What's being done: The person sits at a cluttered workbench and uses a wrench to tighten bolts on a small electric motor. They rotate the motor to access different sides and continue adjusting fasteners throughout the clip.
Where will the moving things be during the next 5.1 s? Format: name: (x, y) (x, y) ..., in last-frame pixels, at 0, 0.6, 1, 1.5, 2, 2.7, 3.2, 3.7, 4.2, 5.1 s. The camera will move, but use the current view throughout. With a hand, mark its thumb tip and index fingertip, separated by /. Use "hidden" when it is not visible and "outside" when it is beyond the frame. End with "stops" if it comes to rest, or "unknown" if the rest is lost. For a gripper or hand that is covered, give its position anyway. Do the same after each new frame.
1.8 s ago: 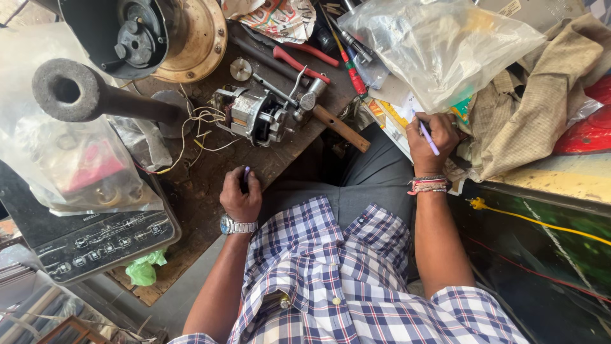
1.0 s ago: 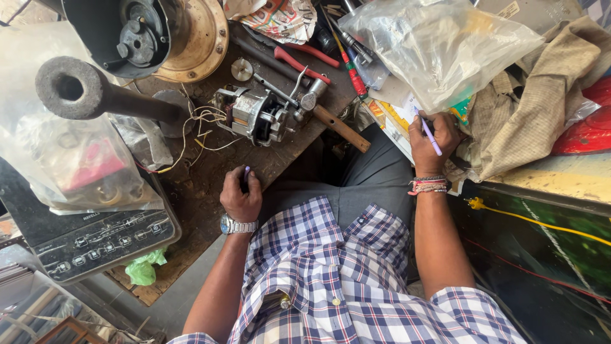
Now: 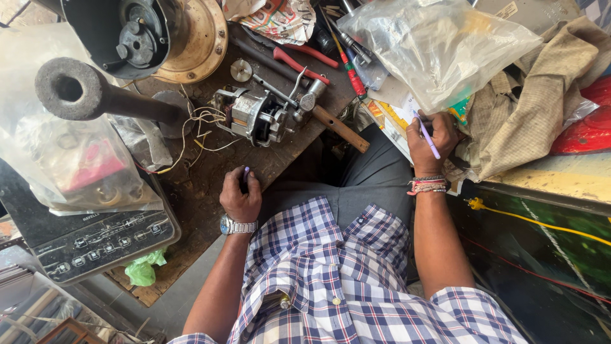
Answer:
purple pen: (429, 140) (428, 139) (431, 139) (426, 137) (426, 138) (430, 142) (426, 164) (328, 265) (313, 254) (318, 241)
purple pen cap: (245, 173) (246, 172) (246, 172) (247, 173) (247, 173) (249, 173) (253, 169) (296, 183) (301, 201) (277, 196)
left hand: (249, 173)/(243, 169) (250, 172)/(244, 168) (250, 173)/(244, 168) (251, 173)/(244, 168) (250, 172)/(244, 168) (252, 173)/(246, 169) (255, 168)/(250, 163) (296, 186)/(300, 179) (304, 204)/(308, 196) (275, 195)/(281, 189)
right hand: (416, 118)/(420, 116) (415, 119)/(419, 120) (415, 119)/(420, 117) (414, 119)/(416, 115) (414, 119)/(416, 115) (417, 121)/(420, 120) (408, 131)/(413, 130) (330, 244)/(332, 235) (317, 229)/(317, 221) (325, 223)/(324, 212)

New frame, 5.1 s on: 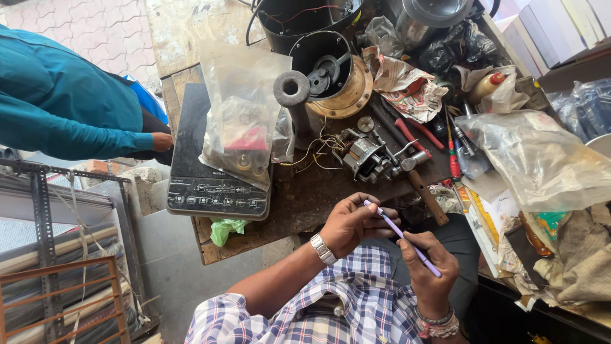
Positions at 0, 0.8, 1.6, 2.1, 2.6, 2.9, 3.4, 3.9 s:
purple pen: (405, 240) (400, 241) outside (354, 332) (331, 313) stops
wooden-handled hammer: (422, 189) (422, 189) (422, 189) (422, 189) (422, 189) (422, 189) (438, 170) (429, 165)
left hand: (372, 203)/(376, 202) (379, 217)/(385, 214) (323, 316)/(344, 302) (319, 302)/(337, 293) (348, 206)/(345, 184) (352, 208)/(340, 175) (350, 204)/(336, 175) (344, 200)/(331, 173)
right hand: (403, 242)/(406, 234) (405, 268)/(406, 236) outside/(400, 342) (360, 340)/(340, 335) (431, 253)/(437, 237) (419, 210)/(432, 183) (453, 183)/(442, 168) (432, 176)/(432, 159)

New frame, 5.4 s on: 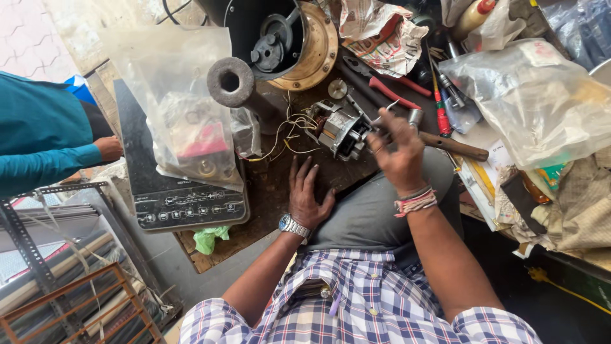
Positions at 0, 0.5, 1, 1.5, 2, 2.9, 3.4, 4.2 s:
metal T-handle socket wrench: (364, 115) (369, 122) (380, 102) (406, 111) (386, 134) (384, 145) (384, 140) (378, 135)
left hand: (331, 190)/(316, 164) (330, 189)/(315, 164) (331, 192)/(319, 168) (372, 144)/(343, 81) (359, 148)/(342, 108) (357, 151)/(345, 118) (356, 149)/(345, 119) (356, 142)/(344, 115)
right hand: (375, 135)/(386, 114) (382, 127)/(378, 103) (389, 128)/(388, 107) (414, 117)/(420, 113) (397, 146)/(400, 136) (399, 135)/(400, 123) (389, 156)/(389, 132) (390, 152)/(389, 124)

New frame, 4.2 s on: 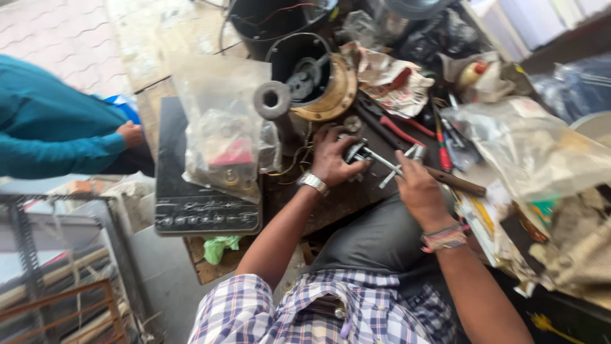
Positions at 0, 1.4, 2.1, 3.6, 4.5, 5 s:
metal T-handle socket wrench: (387, 163) (390, 149) (388, 155) (373, 177) (375, 179) (369, 178)
small electric motor with wires: (352, 155) (356, 149) (358, 151) (361, 147) stops
left hand: (367, 165)/(359, 142) (367, 158)/(359, 136) (370, 159)/(362, 136) (374, 144)/(360, 127) stops
right hand: (398, 177)/(398, 151) (405, 162)/(391, 145) (406, 164)/(395, 146) (380, 173)/(375, 176) (385, 175)/(375, 181) (373, 182)/(369, 174)

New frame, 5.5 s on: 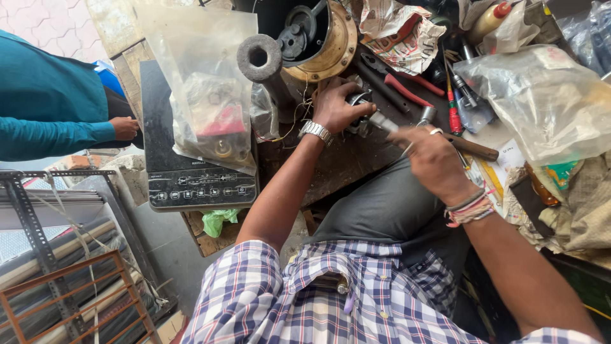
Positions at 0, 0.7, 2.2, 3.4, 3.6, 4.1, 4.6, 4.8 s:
left hand: (371, 110)/(357, 91) (367, 130)/(359, 103) (372, 125)/(360, 99) (371, 123)/(359, 98) stops
right hand: (404, 143)/(394, 132) (399, 123)/(393, 129) (401, 126)/(457, 110) (404, 128)/(437, 103) (400, 129)/(406, 112) (402, 133)/(387, 120) (393, 138)/(428, 89) (393, 128)/(430, 98)

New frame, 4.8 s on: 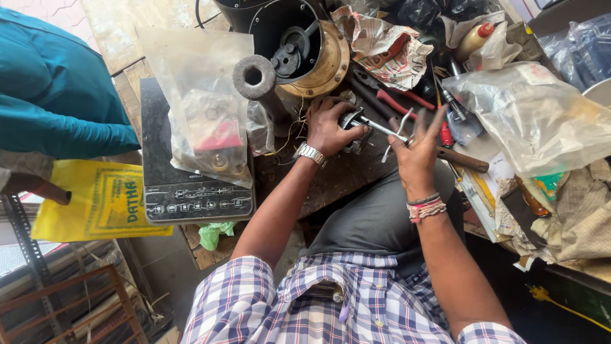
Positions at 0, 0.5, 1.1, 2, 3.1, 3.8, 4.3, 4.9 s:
metal T-handle socket wrench: (390, 133) (382, 129) (378, 127) (390, 122) (390, 130) (387, 127) (380, 121) (373, 161)
right hand: (386, 139)/(420, 110) (378, 154)/(381, 124) (397, 142)/(383, 123) (405, 127)/(407, 128) (390, 144)/(399, 132) (399, 131)/(399, 118) (392, 133)/(389, 124) (369, 161)/(368, 157)

